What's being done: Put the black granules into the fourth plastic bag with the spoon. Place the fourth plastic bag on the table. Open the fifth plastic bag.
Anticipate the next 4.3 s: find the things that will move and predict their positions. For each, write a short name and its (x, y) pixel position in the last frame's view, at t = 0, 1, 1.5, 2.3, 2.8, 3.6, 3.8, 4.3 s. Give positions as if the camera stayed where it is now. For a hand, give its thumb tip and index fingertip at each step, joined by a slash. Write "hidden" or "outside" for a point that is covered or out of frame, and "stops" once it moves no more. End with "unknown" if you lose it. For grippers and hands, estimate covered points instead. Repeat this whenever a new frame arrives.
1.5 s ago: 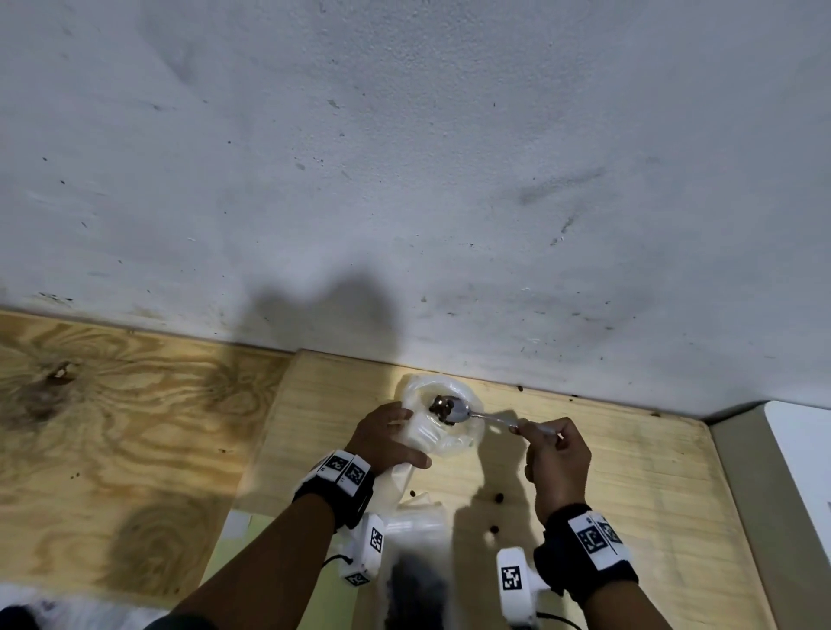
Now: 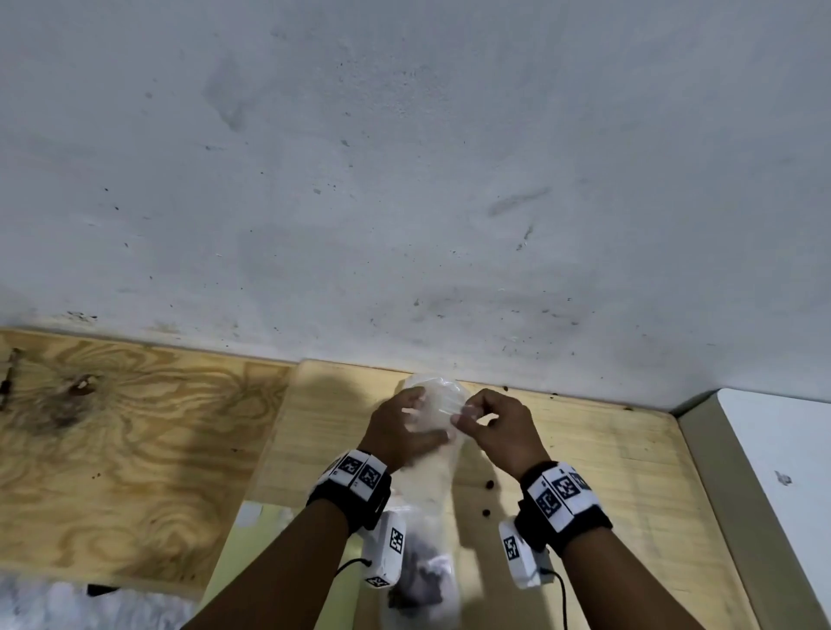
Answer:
clear zip plastic bag: (428, 448) (442, 449) (436, 456) (415, 562) (415, 565) (417, 558) stops
left hand: (453, 437)/(429, 397) (430, 401)/(437, 413) (414, 398)/(419, 412) (381, 560)/(388, 522) (392, 512)/(387, 496) (590, 541)/(585, 540) (600, 542)/(597, 537) (580, 540)/(603, 533)
right hand: (454, 418)/(465, 416) (465, 405)/(486, 416) (454, 443)/(467, 440) (437, 576)/(435, 543) (445, 553)/(446, 529) (624, 574)/(651, 564) (620, 570)/(639, 566) (617, 560)/(631, 548)

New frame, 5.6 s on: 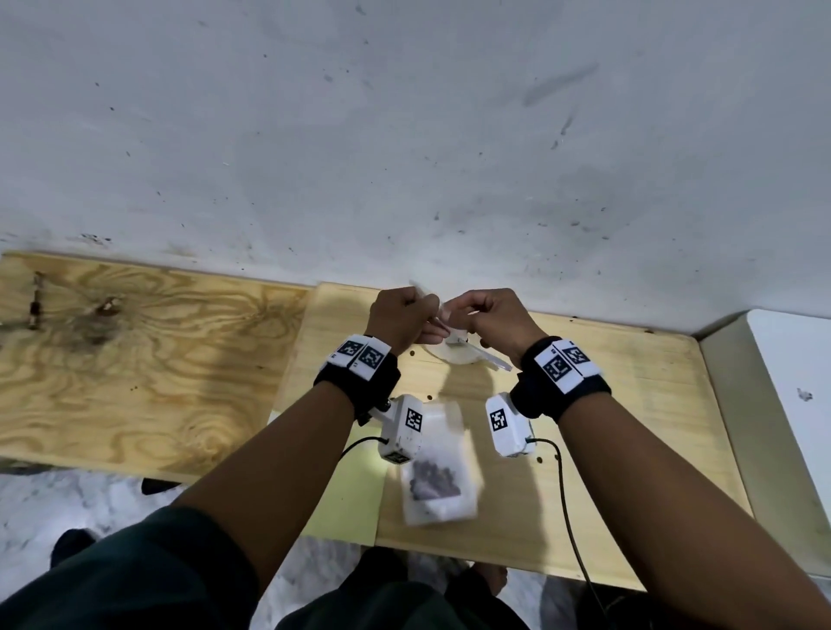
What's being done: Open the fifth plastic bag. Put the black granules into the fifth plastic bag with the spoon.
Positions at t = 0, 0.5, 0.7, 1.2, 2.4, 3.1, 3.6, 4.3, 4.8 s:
metal spoon: (480, 352) (480, 352) (480, 352) (480, 352) (480, 352) (489, 316) (490, 313) (500, 312) (493, 326)
clear zip plastic bag: (439, 320) (464, 320) (465, 325) (467, 323) (398, 368) (423, 350) (424, 360) stops
translucent plastic bowl: (454, 347) (454, 347) (454, 347) (454, 347) (454, 347) (454, 347) (454, 347) (460, 324) (464, 322)
left hand: (436, 307)/(438, 317) (451, 320)/(441, 337) (488, 331)/(457, 300) (476, 362)/(459, 277) (418, 349)/(407, 330) (450, 333)/(439, 316) (450, 353)/(436, 321) (447, 361)/(438, 323) (450, 357)/(440, 328)
right hand: (445, 314)/(447, 314) (487, 308)/(488, 311) (486, 314)/(490, 305) (485, 320)/(466, 315) (506, 344)/(515, 334) (508, 326)/(517, 333) (500, 334)/(511, 345) (518, 320)/(526, 328) (522, 329)/(526, 339)

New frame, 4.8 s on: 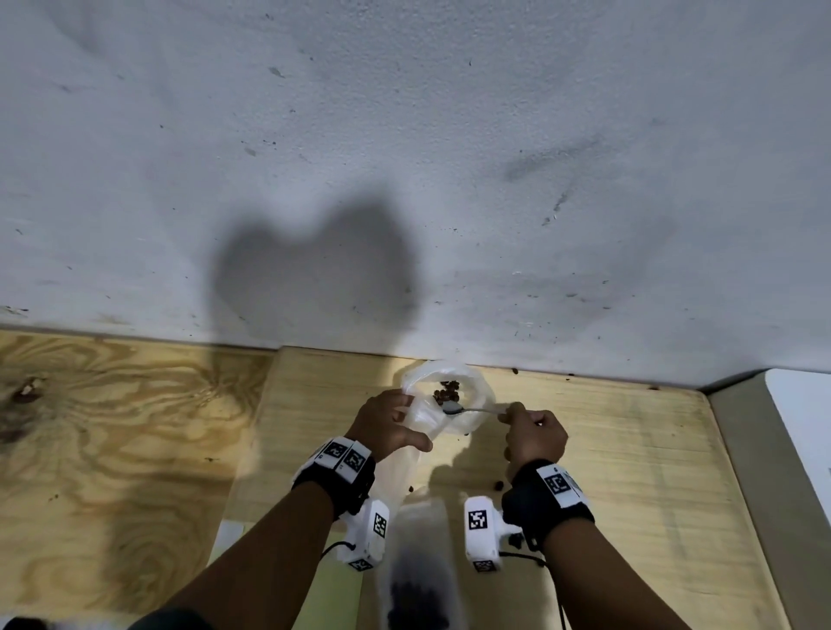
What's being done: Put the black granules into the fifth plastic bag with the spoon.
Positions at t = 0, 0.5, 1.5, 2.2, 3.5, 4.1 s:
metal spoon: (480, 410) (474, 402) (492, 401) (485, 402) (471, 400) (474, 393)
clear zip plastic bag: (403, 461) (396, 459) (399, 455) (400, 453) (401, 448) (396, 444)
left hand: (431, 451)/(418, 406) (429, 446)/(420, 416) (429, 438)/(421, 419) (431, 441)/(424, 416) (427, 435)/(426, 415) (420, 432)/(420, 413)
right hand: (514, 408)/(519, 421) (502, 417)/(519, 426) (524, 401)/(538, 413) (504, 413)/(517, 436) (500, 407)/(510, 424) (506, 409)/(526, 424)

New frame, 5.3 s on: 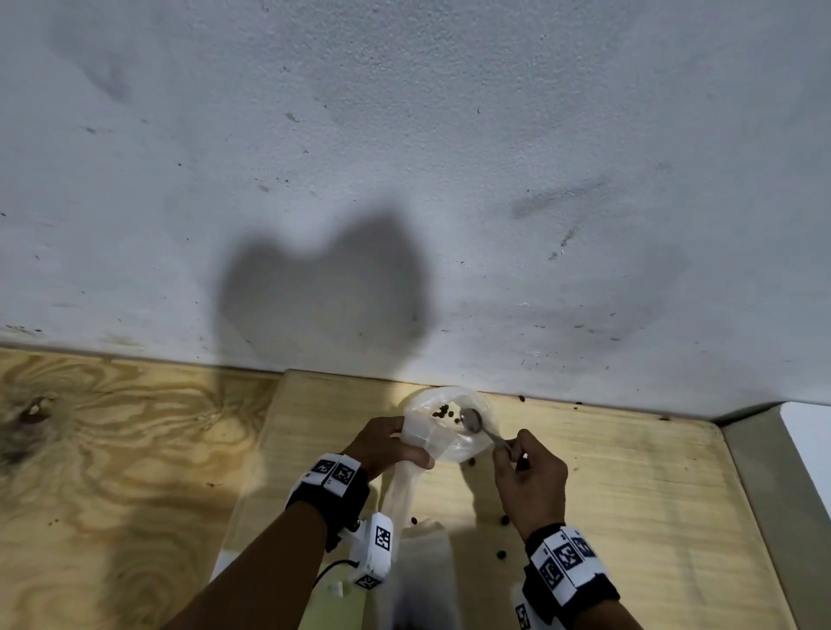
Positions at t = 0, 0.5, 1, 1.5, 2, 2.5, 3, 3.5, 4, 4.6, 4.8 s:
metal spoon: (491, 434) (491, 430) (474, 431) (487, 431) (474, 435) (471, 424) (493, 421) (479, 428) (473, 433) (466, 438) (461, 435)
clear zip plastic bag: (404, 479) (404, 481) (402, 479) (399, 475) (405, 477) (401, 475) (397, 474) (397, 477) (385, 476) (379, 478) (378, 479)
left hand: (431, 467)/(433, 440) (432, 473)/(434, 444) (427, 472)/(434, 451) (423, 466)/(428, 444) (428, 469)/(435, 447) (420, 465)/(425, 450) (424, 462)/(426, 440) (427, 467)/(427, 440) (412, 468)/(414, 439) (409, 473)/(414, 442) (411, 475)/(413, 448)
right hand: (503, 450)/(519, 468) (513, 438)/(525, 457) (488, 446)/(516, 468) (525, 451)/(545, 470) (502, 442)/(522, 455) (497, 441)/(518, 458) (533, 441)/(554, 462) (502, 433)/(528, 451) (500, 440)/(522, 456) (486, 446)/(510, 464) (480, 450)/(505, 469)

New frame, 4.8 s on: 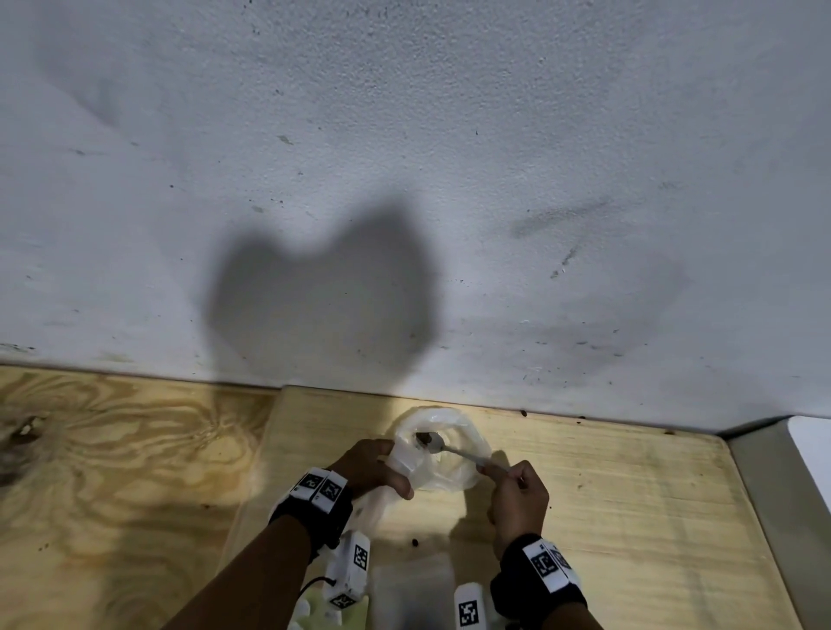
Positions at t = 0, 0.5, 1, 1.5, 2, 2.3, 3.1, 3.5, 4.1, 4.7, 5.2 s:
metal spoon: (462, 452) (479, 452) (476, 444) (485, 431) (454, 450) stops
clear zip plastic bag: (378, 500) (381, 496) (394, 505) (398, 507) (373, 507) (410, 504) (462, 572) (459, 603) (448, 622) (441, 594) (376, 619)
translucent plastic bowl: (440, 448) (433, 433) (441, 431) stops
left hand: (412, 496)/(413, 466) (415, 487)/(411, 454) (433, 495)/(415, 443) (438, 496)/(421, 446) (411, 489)/(390, 429) (439, 510)/(413, 425) (424, 506)/(427, 506) (440, 543)/(433, 554) (442, 539)/(438, 555) (396, 523)/(419, 521) outside/(341, 595)
right hand: (482, 468)/(507, 488) (512, 474)/(535, 497) (507, 442)/(542, 456) (521, 425)/(536, 436) (491, 467)/(510, 447) (415, 479)/(433, 487) (498, 512)/(512, 519) (499, 547)/(512, 549) (465, 558)/(478, 567) (474, 567)/(486, 550) (407, 588)/(431, 565)

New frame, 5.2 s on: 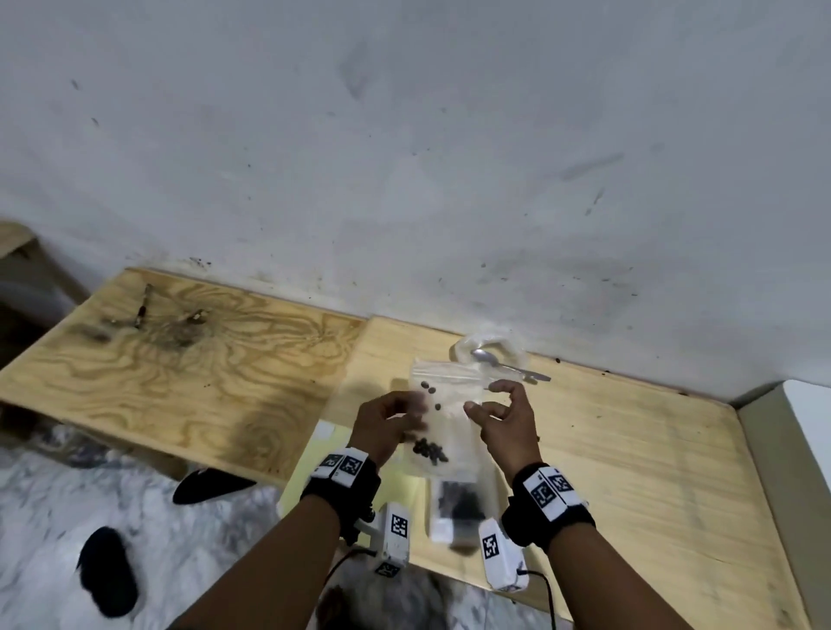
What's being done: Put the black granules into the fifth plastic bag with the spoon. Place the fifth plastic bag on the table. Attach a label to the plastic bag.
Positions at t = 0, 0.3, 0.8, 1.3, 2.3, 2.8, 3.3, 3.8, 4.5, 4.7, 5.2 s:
clear zip plastic bag: (445, 418) (384, 433) (335, 407) (314, 402) (309, 420) (309, 414) (314, 419) (315, 418) (396, 415) (495, 437) (674, 534)
small white label: hidden hidden hidden hidden (322, 402) (320, 395) (319, 400) (322, 399) (397, 393) (501, 413) (680, 513)
left hand: (423, 425)/(424, 401) (364, 423)/(365, 397) (316, 409)/(325, 387) (295, 406)/(303, 382) (295, 413)/(301, 394) (316, 404)/(311, 388) (315, 400)/(306, 392) (318, 395)/(308, 390) (379, 411)/(384, 387) (467, 439)/(475, 422) (651, 540)/(652, 521)
right hand: (468, 404)/(486, 392) (407, 425)/(405, 411) (383, 415)/(383, 398) (356, 445)/(372, 439) (325, 405)/(329, 412) (325, 396)/(337, 397) (325, 400)/(352, 399) (329, 396)/(353, 396) (417, 432)/(419, 422) (518, 456)/(518, 439) (702, 566)/(701, 542)

